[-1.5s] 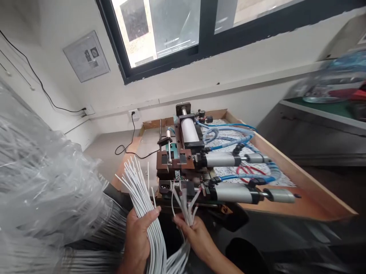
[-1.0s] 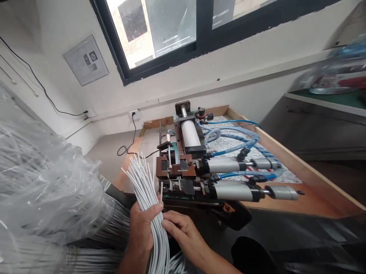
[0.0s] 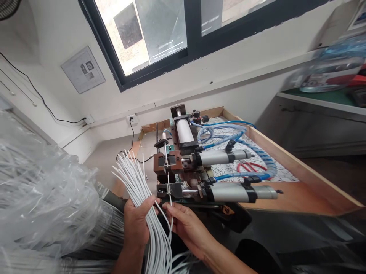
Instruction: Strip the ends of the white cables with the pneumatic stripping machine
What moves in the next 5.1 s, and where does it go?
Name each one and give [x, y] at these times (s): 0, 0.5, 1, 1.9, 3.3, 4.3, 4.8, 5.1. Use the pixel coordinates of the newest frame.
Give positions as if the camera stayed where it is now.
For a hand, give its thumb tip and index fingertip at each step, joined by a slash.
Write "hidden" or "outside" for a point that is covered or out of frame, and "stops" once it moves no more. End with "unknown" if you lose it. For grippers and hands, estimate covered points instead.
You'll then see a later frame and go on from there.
bundle of white cables: [142, 198] [144, 202] [142, 202] [144, 204] [143, 207] [150, 213] stops
bunch of stripped white cables: [171, 209] [180, 224] [178, 220] [177, 218] [187, 221] [188, 216] [182, 215] [190, 220]
left hand: [153, 195]/[151, 196] [152, 199]/[151, 198] [154, 200]/[151, 196] [159, 202]/[155, 201] [155, 204]/[152, 203] [161, 212]/[158, 210] [161, 214]/[158, 212] [159, 215]/[157, 212]
right hand: [169, 205]/[165, 211] [172, 214]/[170, 221] [169, 206]/[167, 213] [168, 205]/[166, 214] [174, 211]/[173, 221] [172, 205]/[173, 214] [166, 207]/[164, 217] [172, 214]/[172, 226]

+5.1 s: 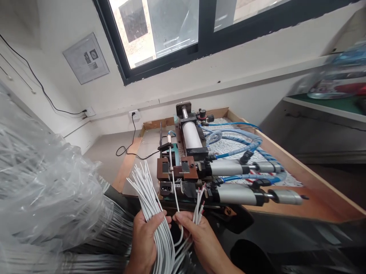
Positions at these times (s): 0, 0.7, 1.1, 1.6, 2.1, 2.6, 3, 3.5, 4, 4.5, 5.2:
bundle of white cables: [152, 211] [153, 212] [153, 212] [150, 209] [152, 212] [151, 212] [155, 215] [154, 214] [150, 213] [145, 206] [150, 204]
bunch of stripped white cables: [195, 218] [193, 216] [188, 210] [192, 212] [185, 208] [192, 213] [184, 210] [197, 220] [189, 222] [196, 225] [189, 206]
left hand: [163, 212]/[161, 209] [166, 216]/[163, 212] [167, 215]/[162, 212] [161, 209]/[160, 208] [165, 213]/[161, 210] [164, 212]/[162, 210] [169, 219]/[166, 212] [165, 215]/[163, 214] [164, 216]/[164, 212] [159, 206]/[154, 204] [165, 203]/[161, 201]
right hand: [177, 212]/[176, 224] [174, 208]/[173, 214] [173, 203]/[170, 210] [177, 201]/[176, 206] [172, 198]/[168, 202] [177, 205]/[176, 212] [169, 205]/[169, 212] [177, 215]/[179, 226] [170, 220]/[167, 219] [176, 219]/[173, 220] [174, 199]/[170, 205]

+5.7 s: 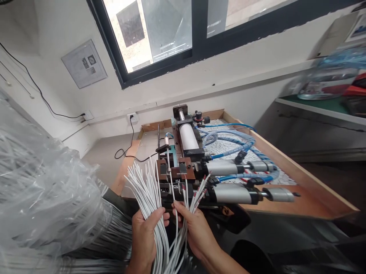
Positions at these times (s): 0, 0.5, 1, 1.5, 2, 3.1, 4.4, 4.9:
bundle of white cables: [151, 209] [153, 216] [151, 217] [150, 217] [148, 214] [151, 209] [149, 209] [152, 210]
bunch of stripped white cables: [190, 211] [186, 213] [190, 219] [190, 220] [193, 222] [189, 208] [193, 216] [187, 207]
left hand: [162, 208]/[160, 207] [167, 217]/[166, 213] [165, 218]/[162, 215] [164, 217]/[162, 216] [160, 213]/[158, 211] [163, 210]/[159, 209] [159, 210]/[159, 209] [164, 211]/[163, 209]
right hand: [175, 201]/[175, 208] [170, 206]/[168, 209] [174, 210]/[175, 221] [172, 213]/[172, 220] [174, 219]/[173, 223] [174, 201]/[173, 211] [175, 209]/[176, 212] [171, 200]/[172, 206]

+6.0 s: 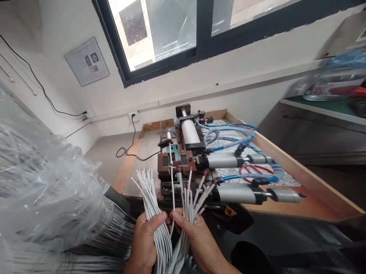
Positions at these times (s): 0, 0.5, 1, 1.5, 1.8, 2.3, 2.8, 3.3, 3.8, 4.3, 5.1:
bundle of white cables: [153, 212] [151, 211] [150, 208] [151, 208] [155, 211] [153, 209] [153, 209] [152, 206] [147, 207] [141, 224] [152, 255]
bunch of stripped white cables: [189, 216] [192, 214] [196, 221] [194, 219] [187, 220] [196, 221] [194, 222] [196, 220] [197, 238] [201, 270] outside
left hand: [166, 212]/[165, 214] [163, 212]/[160, 211] [160, 207]/[160, 210] [161, 208]/[160, 209] [166, 211]/[167, 210] [162, 209]/[162, 209] [164, 209]/[164, 210] [162, 206]/[163, 207] [158, 205]/[161, 202] [155, 220]/[156, 219] [166, 246]/[168, 242]
right hand: [174, 212]/[172, 217] [176, 209]/[173, 215] [179, 215]/[177, 218] [176, 215]/[174, 218] [171, 218]/[172, 221] [180, 217]/[181, 230] [176, 217]/[175, 222] [179, 214]/[180, 224] [183, 240]/[181, 245] outside outside

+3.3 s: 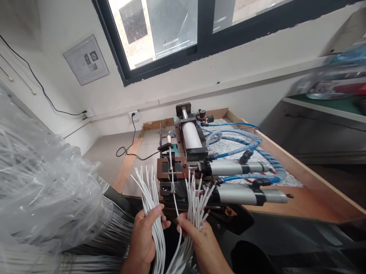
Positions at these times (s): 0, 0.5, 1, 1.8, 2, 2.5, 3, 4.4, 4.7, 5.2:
bundle of white cables: [151, 206] [146, 208] [140, 225] [151, 256] [155, 245] [151, 224] [145, 209] [153, 217] [161, 235] [170, 251]
bunch of stripped white cables: [196, 221] [197, 239] [200, 272] outside outside [205, 255] [197, 220] [196, 241] [206, 237] [214, 248]
pair of red-tipped white cables: hidden hidden hidden hidden hidden hidden hidden [168, 224] [177, 239] [186, 257]
left hand: [161, 206]/[162, 207] [157, 205]/[160, 203] [154, 220]/[155, 219] [165, 247]/[167, 242] [173, 244]/[173, 248] [164, 219]/[166, 223] [157, 204]/[158, 205] [167, 215]/[168, 219] [180, 242]/[179, 248] [187, 263]/[186, 271]
right hand: [178, 215]/[179, 225] [182, 241]/[180, 246] outside outside outside [187, 251]/[185, 244] [181, 211]/[182, 214] [179, 239]/[180, 245] [191, 229]/[187, 230] [200, 234]/[201, 242]

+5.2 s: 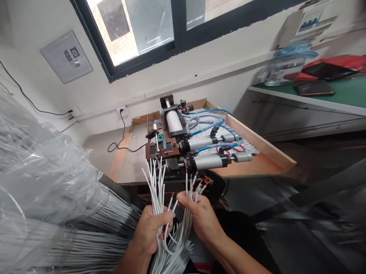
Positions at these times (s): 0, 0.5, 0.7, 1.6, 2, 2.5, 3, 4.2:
bundle of white cables: [158, 209] [141, 197] [143, 193] [135, 178] [136, 180] [139, 188] [148, 194] [132, 189]
bunch of stripped white cables: [191, 199] [192, 219] hidden hidden hidden hidden hidden hidden
pair of red-tipped white cables: [171, 210] [154, 196] [157, 197] [165, 174] [162, 191] [176, 210] [172, 209] hidden
left hand: [172, 213]/[171, 221] [155, 192]/[156, 196] [156, 190]/[157, 196] [146, 174]/[149, 178] [146, 173]/[148, 173] [143, 182]/[144, 185] [160, 191]/[162, 191] [137, 176]/[141, 175]
right hand: [181, 191]/[182, 198] [195, 193]/[194, 179] [161, 211]/[155, 208] [161, 171]/[163, 184] [160, 193]/[165, 206] [178, 219]/[187, 236] [170, 212]/[175, 226] [166, 212]/[162, 198]

